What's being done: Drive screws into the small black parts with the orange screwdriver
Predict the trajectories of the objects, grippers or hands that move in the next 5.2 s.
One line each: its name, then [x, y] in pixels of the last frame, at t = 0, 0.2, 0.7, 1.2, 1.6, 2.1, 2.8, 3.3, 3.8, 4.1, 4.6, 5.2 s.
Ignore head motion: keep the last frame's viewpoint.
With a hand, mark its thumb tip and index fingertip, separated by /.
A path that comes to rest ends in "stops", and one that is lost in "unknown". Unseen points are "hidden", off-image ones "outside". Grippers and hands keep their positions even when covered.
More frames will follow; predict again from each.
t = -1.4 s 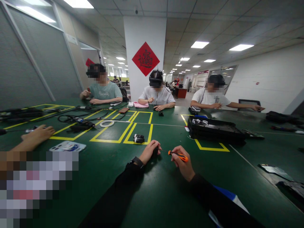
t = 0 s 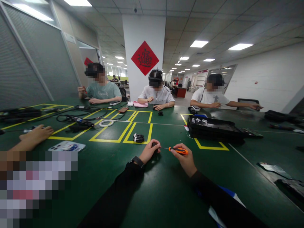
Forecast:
right hand: [173, 151]/[175, 150] [176, 150]/[173, 148] [174, 153]/[173, 152] [174, 152]/[172, 153] [173, 153]/[174, 150] [177, 148]/[174, 148] [176, 150]/[175, 151] [176, 150]/[176, 151] [177, 150]/[176, 151] stops

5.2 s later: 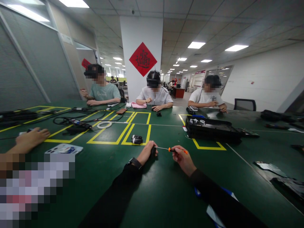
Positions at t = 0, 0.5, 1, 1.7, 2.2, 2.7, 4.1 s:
orange and black screwdriver: [175, 150] [174, 150] [171, 154] [171, 155] [171, 154] [172, 154] [174, 151]
left hand: [153, 142]/[157, 147] [153, 142]/[158, 146] [158, 147]/[158, 142] stops
right hand: [176, 149]/[173, 150] [174, 151]/[173, 149] [171, 156]/[170, 154] [171, 158]/[169, 155] [171, 157]/[169, 154] [172, 155]/[173, 152] [176, 149]/[172, 149]

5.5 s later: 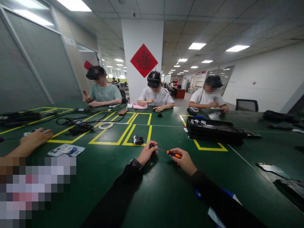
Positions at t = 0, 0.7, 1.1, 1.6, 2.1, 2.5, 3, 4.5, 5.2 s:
left hand: [157, 147]/[157, 145] [152, 142]/[157, 144] [152, 141]/[157, 144] [159, 148]/[159, 146] [159, 149]/[159, 146] [161, 150]/[159, 146] [162, 151]/[160, 146] [159, 151]/[160, 147] [160, 154]/[160, 148]

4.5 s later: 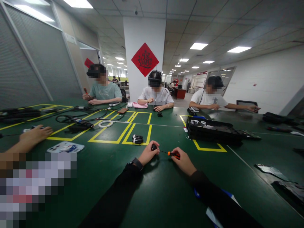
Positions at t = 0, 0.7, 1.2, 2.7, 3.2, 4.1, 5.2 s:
orange and black screwdriver: [172, 154] [172, 155] [173, 154] [151, 180] [178, 151] [174, 151] [171, 154]
right hand: [173, 157]/[172, 154] [173, 155]/[171, 154] [173, 155]/[171, 153] [160, 177]/[148, 175] [177, 151]/[175, 151] [179, 148]/[175, 150] [170, 156]/[168, 154]

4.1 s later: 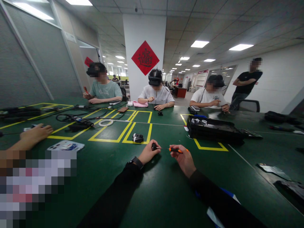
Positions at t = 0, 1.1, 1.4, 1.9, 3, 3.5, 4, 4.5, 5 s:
orange and black screwdriver: [174, 149] [171, 153] [172, 153] [171, 153] [172, 154] [176, 152] [175, 156] [176, 156] [181, 153]
left hand: [160, 151]/[158, 146] [159, 146]/[158, 146] [159, 147]/[158, 146] [161, 150]/[159, 146] [161, 150]/[159, 146] [161, 148]/[159, 146] [156, 142]/[159, 145] [157, 142]/[159, 145] [158, 145]/[159, 144]
right hand: [180, 147]/[175, 149] [171, 155]/[169, 153] [171, 156]/[169, 152] [172, 154]/[170, 153] [171, 156]/[170, 154] [174, 151]/[175, 151] [170, 157]/[170, 155] [172, 154]/[173, 153] [180, 150]/[180, 151]

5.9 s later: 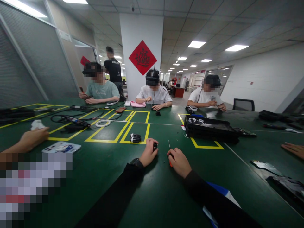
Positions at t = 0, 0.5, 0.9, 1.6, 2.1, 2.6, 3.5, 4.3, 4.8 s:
orange and black screwdriver: [170, 157] [164, 159] [164, 159] [164, 159] [163, 154] [163, 149] [159, 157] stops
small black plastic part: [155, 146] [166, 150] [187, 143] [225, 146] [223, 145] [229, 147] stops
left hand: [157, 149]/[159, 143] [167, 150]/[165, 144] [161, 158]/[161, 154] [163, 158]/[160, 157] [175, 162]/[175, 162] [168, 160]/[166, 161] [163, 150]/[164, 154] stops
right hand: [170, 155]/[168, 156] [166, 155]/[168, 146] [185, 145]/[186, 141] [225, 148]/[230, 142] [225, 147]/[226, 142] [230, 150]/[232, 145] [165, 153]/[163, 152] [166, 153]/[163, 148] [166, 152]/[164, 152]

